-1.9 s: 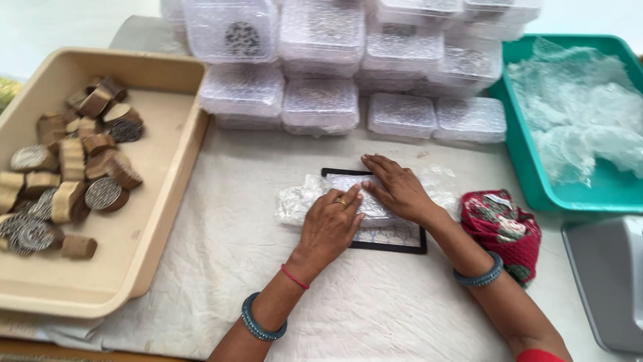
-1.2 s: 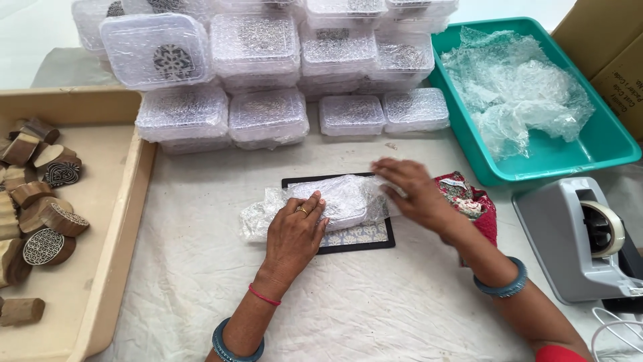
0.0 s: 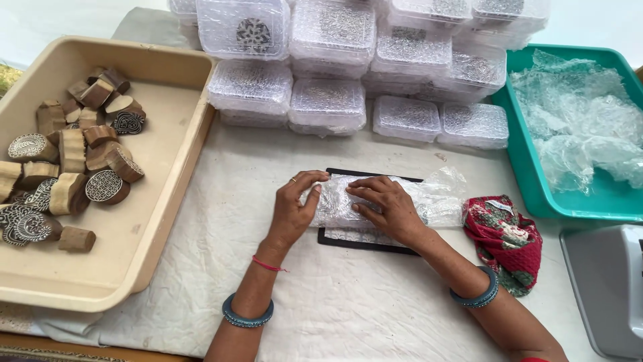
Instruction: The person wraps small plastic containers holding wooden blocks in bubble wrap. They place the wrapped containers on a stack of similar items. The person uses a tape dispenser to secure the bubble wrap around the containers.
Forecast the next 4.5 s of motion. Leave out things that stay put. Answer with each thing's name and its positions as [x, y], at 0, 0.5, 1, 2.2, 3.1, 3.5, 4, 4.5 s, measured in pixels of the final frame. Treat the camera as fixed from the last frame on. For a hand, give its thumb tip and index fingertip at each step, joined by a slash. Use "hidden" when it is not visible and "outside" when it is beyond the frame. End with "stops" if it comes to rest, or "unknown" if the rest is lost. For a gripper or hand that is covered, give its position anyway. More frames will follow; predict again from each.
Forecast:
small plastic container in bubble wrap: [364, 203] [366, 204] [370, 204] [376, 205] [387, 204] stops
left hand: [319, 188]/[328, 177] [312, 194]/[299, 182] [311, 185]/[309, 185] [315, 193]/[310, 181] [354, 185]/[352, 187] [350, 182]/[336, 170] [357, 205]/[352, 182] [363, 209]/[351, 176]
right hand: [352, 209]/[348, 190] [358, 212]/[335, 195] [355, 210]/[337, 199] [336, 212]/[341, 197] [368, 197]/[361, 167] [361, 187]/[363, 163] [374, 198]/[359, 166] [369, 210]/[369, 192]

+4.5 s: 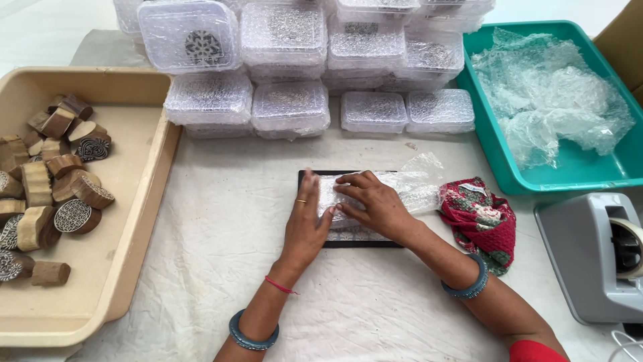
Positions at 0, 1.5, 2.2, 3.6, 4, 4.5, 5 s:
left hand: [331, 206]/[317, 175] [342, 205]/[342, 180] [341, 205]/[343, 193] [345, 204]/[342, 197] [345, 204]/[344, 197] [344, 204]/[343, 200] [344, 205]/[343, 194]
right hand: [337, 207]/[337, 189] [352, 209]/[348, 194] [391, 199]/[387, 190] [388, 197]/[383, 178] [398, 205]/[387, 190] [395, 202]/[389, 194] [393, 197]/[404, 172]

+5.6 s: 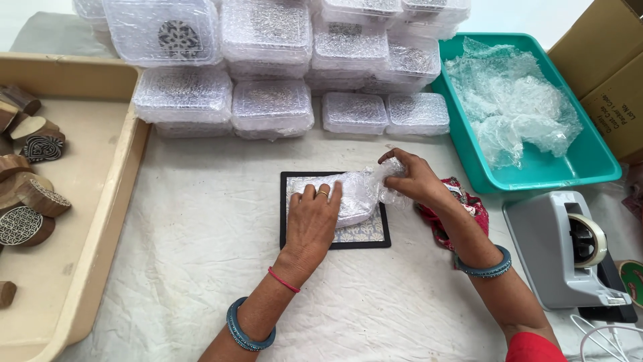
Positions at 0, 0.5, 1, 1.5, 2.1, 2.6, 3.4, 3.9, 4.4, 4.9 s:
left hand: [322, 213]/[337, 182] [331, 220]/[364, 191] [331, 214]/[347, 184] [326, 208]/[341, 168] [343, 222]/[335, 189] [347, 222]/[329, 200] [344, 218]/[328, 198] [345, 218]/[330, 211] [345, 218]/[326, 208] [344, 218]/[340, 202]
right hand: [387, 183]/[380, 164] [386, 185]/[380, 168] [370, 190]/[365, 176] [354, 195]/[353, 180] [353, 227]/[336, 201] [372, 183]/[369, 169] [353, 201]/[347, 188] [343, 190]/[346, 187] [346, 198]/[338, 178] [340, 189]/[339, 179]

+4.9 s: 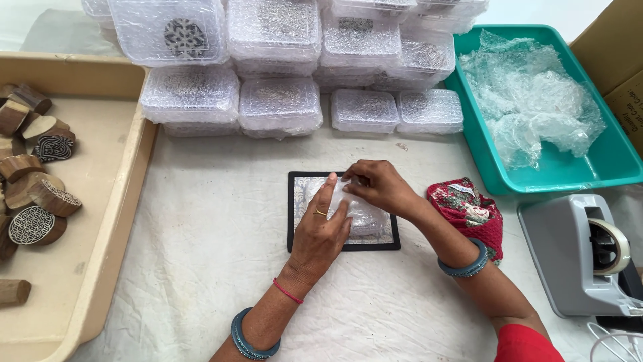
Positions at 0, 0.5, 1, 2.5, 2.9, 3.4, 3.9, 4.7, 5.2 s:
small plastic container in bubble wrap: [349, 208] [348, 209] [348, 209] [345, 208] [344, 209] [341, 208] [337, 208] stops
left hand: [350, 218]/[346, 201] [347, 219]/[337, 207] [349, 221]/[342, 201] [360, 229]/[352, 200] [352, 224]/[348, 206] [345, 215]/[330, 179] [330, 215]/[331, 201] [354, 235]/[345, 203] [349, 233]/[339, 202]
right hand: [346, 188]/[345, 178] [359, 197]/[351, 185] [348, 197]/[344, 187] [355, 215]/[352, 203] [354, 213]/[351, 196] [349, 219]/[347, 196] [349, 221]/[346, 198] [354, 220]/[344, 202] [353, 217]/[345, 194]

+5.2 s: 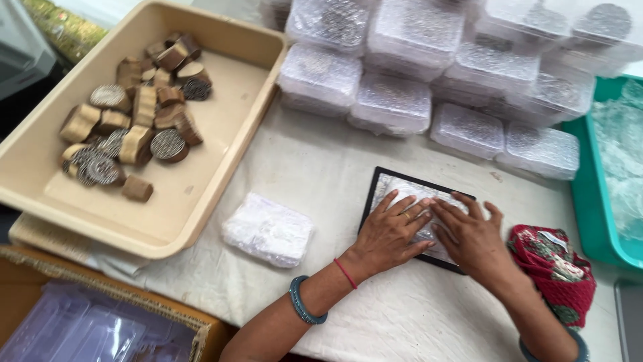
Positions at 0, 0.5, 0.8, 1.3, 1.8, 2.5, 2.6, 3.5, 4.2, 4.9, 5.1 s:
small plastic container in bubble wrap: [420, 216] [423, 216] [432, 212] [433, 208] [433, 221] [433, 219] [434, 220] [434, 223] [432, 223] [428, 218] [428, 218]
bubble-wrapped container with snowflake block: [268, 230] [267, 234] [294, 205] [305, 178] [318, 114] [333, 55] stops
left hand: [430, 244]/[428, 211] [432, 242]/[431, 215] [434, 237]/[441, 212] [432, 234]/[441, 212] [437, 240]/[440, 217] [437, 240]/[438, 217] [438, 239]/[439, 217] [435, 239]/[437, 217] [433, 237]/[438, 217] [411, 211]/[411, 201] [414, 213]/[414, 200]
right hand: [437, 230]/[435, 205] [289, 269]/[279, 201] [323, 200]/[316, 194] [326, 223]/[309, 170] [337, 160]/[333, 92] [342, 93]/[350, 36] [343, 90]/[351, 36] [379, 119]/[387, 73] [443, 237]/[439, 213] stops

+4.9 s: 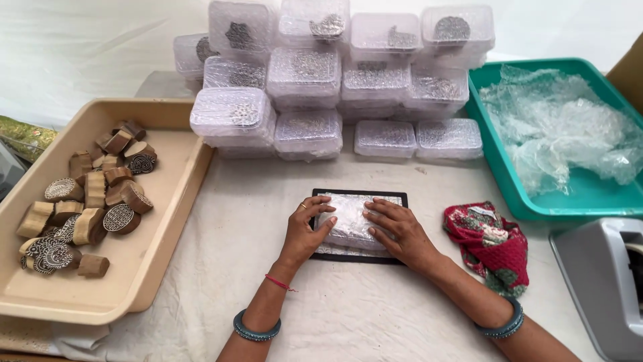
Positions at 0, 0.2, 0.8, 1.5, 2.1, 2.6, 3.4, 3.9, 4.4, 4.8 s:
left hand: [335, 220]/[334, 211] [339, 222]/[336, 210] [343, 223]/[350, 209] [347, 221]/[346, 217] [350, 221]/[343, 222] [347, 220]/[335, 204] [349, 224]/[346, 219] [343, 222]/[338, 222] stops
right hand: [371, 232]/[363, 214] [369, 232]/[362, 214] [359, 227]/[356, 211] [360, 226]/[356, 210] [357, 229]/[352, 213] [357, 229]/[352, 214] [354, 229]/[352, 221] [624, 280]/[631, 273] outside outside

